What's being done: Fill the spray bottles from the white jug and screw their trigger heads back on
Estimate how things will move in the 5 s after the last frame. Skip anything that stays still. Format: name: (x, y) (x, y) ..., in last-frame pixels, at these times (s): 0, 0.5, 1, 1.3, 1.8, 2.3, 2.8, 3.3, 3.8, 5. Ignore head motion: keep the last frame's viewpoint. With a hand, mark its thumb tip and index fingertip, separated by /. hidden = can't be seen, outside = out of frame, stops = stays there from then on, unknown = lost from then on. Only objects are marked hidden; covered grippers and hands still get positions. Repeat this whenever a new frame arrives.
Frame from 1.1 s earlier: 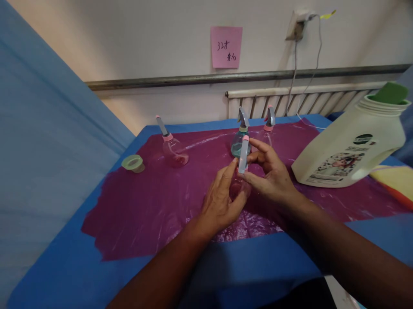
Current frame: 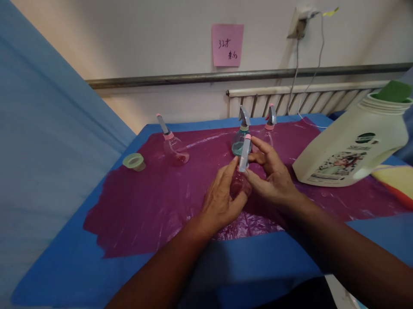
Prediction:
pink spray bottle with grey trigger head: (241, 177) (241, 177) (241, 176) (242, 175) (231, 150) (219, 146) stops
pink spray bottle: (176, 150) (176, 150) (176, 150) (176, 150) (176, 150) (176, 150) (176, 150) (177, 157) hidden (234, 181)
grey and pink trigger head: (164, 126) (164, 126) (164, 126) (164, 126) (164, 126) (164, 126) (164, 126) (168, 132) hidden (238, 156)
left hand: (246, 189)/(237, 156) (244, 190)/(231, 156) (247, 191)/(233, 162) (251, 193)/(238, 169) (232, 177)/(224, 171) (238, 183)/(237, 182) (240, 184)/(240, 178) (244, 188)/(242, 181) (257, 203)/(257, 204) (242, 187)/(237, 167)
right hand: (244, 172)/(249, 137) (242, 172)/(248, 137) (241, 174)/(248, 139) (237, 175)/(246, 145) (221, 145)/(228, 120) (217, 135)/(220, 116) (203, 140)/(193, 115) (168, 144)/(167, 130) unknown

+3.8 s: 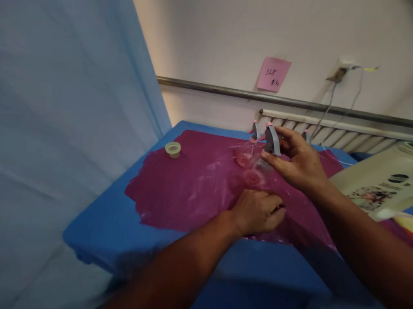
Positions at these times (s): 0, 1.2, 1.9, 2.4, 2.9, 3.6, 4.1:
pink spray bottle: hidden (262, 185) (260, 186) (260, 185) (261, 185) (266, 186) (270, 185)
grey and pink trigger head: hidden (278, 161) (275, 162) (278, 161) (277, 159) (304, 153) (162, 194)
left hand: (284, 208)/(282, 210) (271, 190)/(269, 172) (270, 192)/(266, 169) (273, 193)/(264, 166) (271, 193)/(265, 165) (274, 196)/(270, 175) (268, 200)/(269, 175)

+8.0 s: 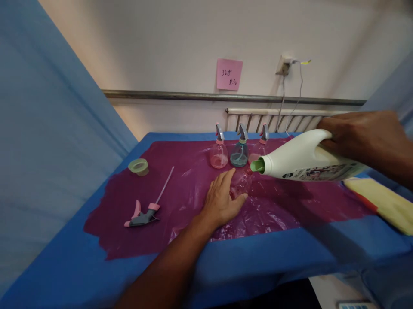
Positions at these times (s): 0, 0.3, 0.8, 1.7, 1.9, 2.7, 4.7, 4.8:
right hand: (324, 137)/(328, 136) (324, 137)/(328, 135) (324, 136)/(329, 133) (327, 134)/(334, 132) (327, 133)/(333, 131) (328, 131)/(334, 132) stops

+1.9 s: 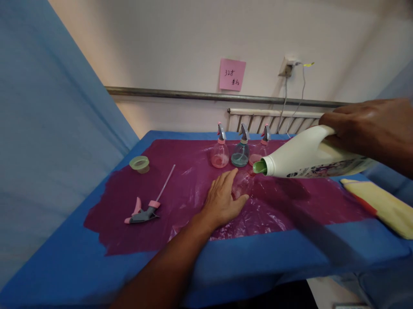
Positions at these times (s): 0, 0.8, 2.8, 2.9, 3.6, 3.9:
white jug with green spout: (310, 155) (310, 155) (311, 154) (311, 154) (310, 156) (301, 167)
right hand: (329, 135)/(335, 133) (330, 133)/(336, 133) (331, 132)/(335, 133) (332, 133)/(337, 133) (330, 135)/(333, 136) (316, 150)/(317, 149)

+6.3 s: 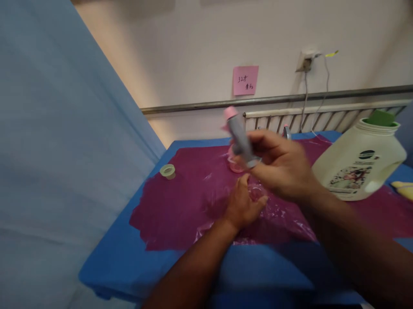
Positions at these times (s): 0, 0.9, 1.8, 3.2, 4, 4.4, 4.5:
grey and pink trigger head: (239, 137) (263, 160) (262, 162) (265, 162) (262, 162) stops
right hand: (233, 160)/(230, 147) (261, 173)/(257, 166) (260, 176)/(256, 166) (260, 177)/(263, 151) (262, 177)/(263, 154) (258, 177)/(267, 154) (261, 177)/(267, 153)

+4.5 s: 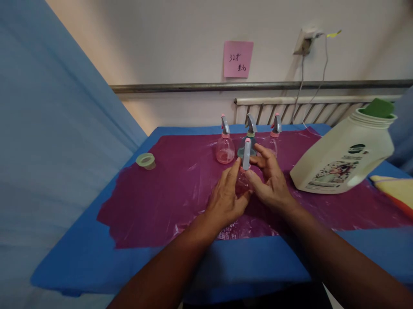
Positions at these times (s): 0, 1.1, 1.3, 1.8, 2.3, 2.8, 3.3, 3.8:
pink spray bottle: (243, 184) (237, 184) (237, 183) (234, 179) (237, 179) (241, 181) stops
left hand: (249, 192)/(240, 159) (249, 190)/(234, 159) (249, 189)/(237, 161) (243, 188)/(232, 162) (240, 192)/(223, 161) (223, 188)/(221, 153) (226, 189)/(223, 157) (225, 190)/(219, 160)
right hand: (245, 173)/(253, 146) (239, 171)/(247, 153) (240, 171)/(247, 154) (238, 170)/(245, 149) (244, 171)/(255, 140) (263, 180)/(261, 150) (261, 180)/(263, 151) (259, 186)/(264, 159)

